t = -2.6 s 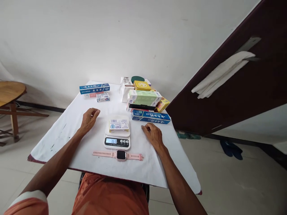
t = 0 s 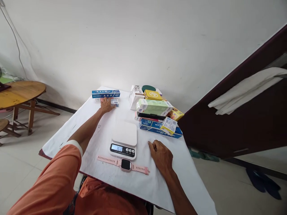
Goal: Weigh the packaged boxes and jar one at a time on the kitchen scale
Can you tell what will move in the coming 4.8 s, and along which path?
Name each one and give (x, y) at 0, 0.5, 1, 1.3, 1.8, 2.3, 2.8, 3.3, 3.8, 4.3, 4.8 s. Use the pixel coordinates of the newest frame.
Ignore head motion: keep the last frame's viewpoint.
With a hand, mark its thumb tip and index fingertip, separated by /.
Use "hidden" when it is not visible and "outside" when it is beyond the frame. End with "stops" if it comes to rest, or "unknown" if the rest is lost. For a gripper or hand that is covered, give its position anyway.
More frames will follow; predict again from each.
small white and blue medicine box: (114, 103) (116, 107) (127, 130) (127, 131) (139, 126) (160, 120) (157, 122) stops
blue toothpaste box with green emblem: (106, 94) (106, 94) (106, 94) (106, 94) (106, 94) (106, 94) (106, 94) (107, 93) (107, 93) (123, 129) (123, 128)
left hand: (116, 106)/(111, 100) (115, 111)/(111, 107) (124, 135)/(122, 125) (124, 137)/(125, 120) (137, 131)/(136, 122) (160, 124)/(155, 116) (156, 133)/(151, 118) (110, 98)/(107, 90) (103, 98)/(100, 94) (114, 131)/(116, 124) (116, 124)/(116, 106)
right hand: (149, 141)/(155, 150) (150, 141)/(155, 149) (150, 141)/(153, 149) (150, 141)/(153, 148) (151, 141)/(151, 145) (151, 141)/(151, 144) (152, 141)/(152, 146) (151, 142)/(152, 144) stops

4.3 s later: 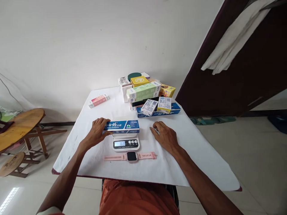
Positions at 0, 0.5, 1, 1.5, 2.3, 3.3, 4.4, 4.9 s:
blue toothpaste box with green emblem: (120, 126) (118, 126) (132, 115) (160, 96) (156, 98) stops
pink toothpaste box: (99, 100) (99, 100) (99, 100) (99, 100) (100, 101) (126, 123) (154, 120) (165, 120)
left hand: (111, 131)/(112, 123) (109, 124)/(104, 108) (126, 120)/(125, 112) (157, 100)/(152, 95) (102, 104)/(96, 98) (120, 130)/(120, 120) (147, 127)/(145, 118) (163, 124)/(161, 117)
right hand: (152, 128)/(153, 129) (152, 127)/(153, 129) (153, 127)/(152, 127) (153, 127)/(152, 126) (151, 128)/(154, 130) (152, 127)/(152, 129) (196, 115)/(185, 116) (191, 115)/(184, 124)

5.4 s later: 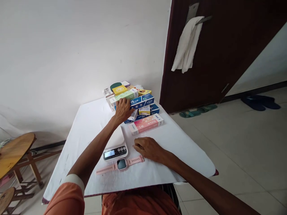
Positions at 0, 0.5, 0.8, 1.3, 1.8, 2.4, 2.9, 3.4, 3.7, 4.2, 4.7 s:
blue toothpaste box with green emblem: (137, 102) (136, 99) (113, 117) (111, 135) (111, 137) (86, 118) (87, 114) stops
pink toothpaste box: (146, 124) (146, 124) (146, 124) (146, 124) (146, 124) (146, 124) (146, 124) (148, 123) (150, 122) (136, 122) (108, 140)
left hand: (133, 109)/(130, 103) (130, 107)/(127, 100) (108, 126)/(105, 116) (106, 144)/(106, 133) (105, 146)/(104, 128) (83, 123)/(83, 119) (87, 117)/(85, 113) (144, 130)/(144, 124) (149, 127)/(146, 121) (132, 131)/(130, 121) (107, 146)/(108, 135)
right hand: (136, 146)/(140, 150) (138, 140)/(141, 145) (138, 140)/(142, 145) (138, 139)/(144, 144) (138, 140)/(144, 145) (139, 139)/(145, 144) (140, 138)/(144, 143) (152, 129)/(153, 137) (158, 125)/(161, 134) (162, 124)/(165, 134) (142, 135)/(147, 141)

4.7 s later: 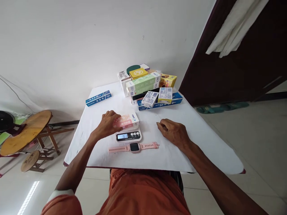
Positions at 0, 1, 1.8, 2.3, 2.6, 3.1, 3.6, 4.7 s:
small white and blue medicine box: (150, 99) (150, 99) (150, 99) (150, 99) (150, 99) (146, 95) (127, 120) (96, 104)
pink toothpaste box: (123, 122) (102, 103) (99, 93) stops
left hand: (121, 128)/(122, 119) (101, 108)/(100, 103) (100, 101)/(97, 93) (103, 97)/(98, 86) (145, 98)/(140, 94) (146, 100)/(141, 93) (125, 127)/(125, 113) (97, 107)/(92, 103)

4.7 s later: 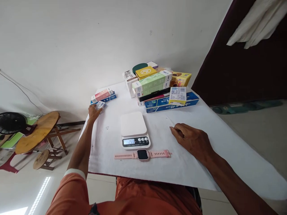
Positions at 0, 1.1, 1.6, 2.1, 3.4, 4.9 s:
light green toothpaste box: (152, 82) (177, 77) (170, 79) (150, 78) (138, 106) (98, 89)
yellow cartoon snack box: (180, 79) (180, 79) (189, 79) (181, 77) (179, 83) (179, 83)
left hand: (102, 109)/(97, 105) (174, 85)/(166, 72) (173, 80)/(172, 75) (141, 78)/(139, 80) (125, 104)/(124, 106) (99, 94)/(95, 90)

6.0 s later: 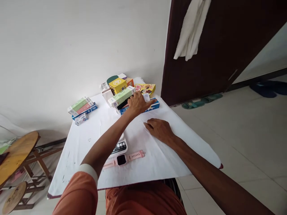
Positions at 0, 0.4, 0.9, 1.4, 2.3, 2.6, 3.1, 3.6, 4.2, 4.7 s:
small white and yellow medicine box: (146, 98) (142, 101) (112, 131) (107, 125) (89, 115) stops
blue toothpaste box with white lettering: (143, 108) (143, 108) (143, 108) (143, 108) (143, 108) (142, 107) (140, 105) (112, 130) (96, 127) (83, 113)
left hand: (155, 100)/(142, 95) (141, 108)/(136, 99) (111, 139)/(109, 126) (108, 128)/(103, 121) (108, 111)/(108, 107) (136, 115)/(135, 106) (132, 114)/(131, 105) (108, 139)/(107, 128) (93, 132)/(92, 124) (82, 117)/(81, 112)

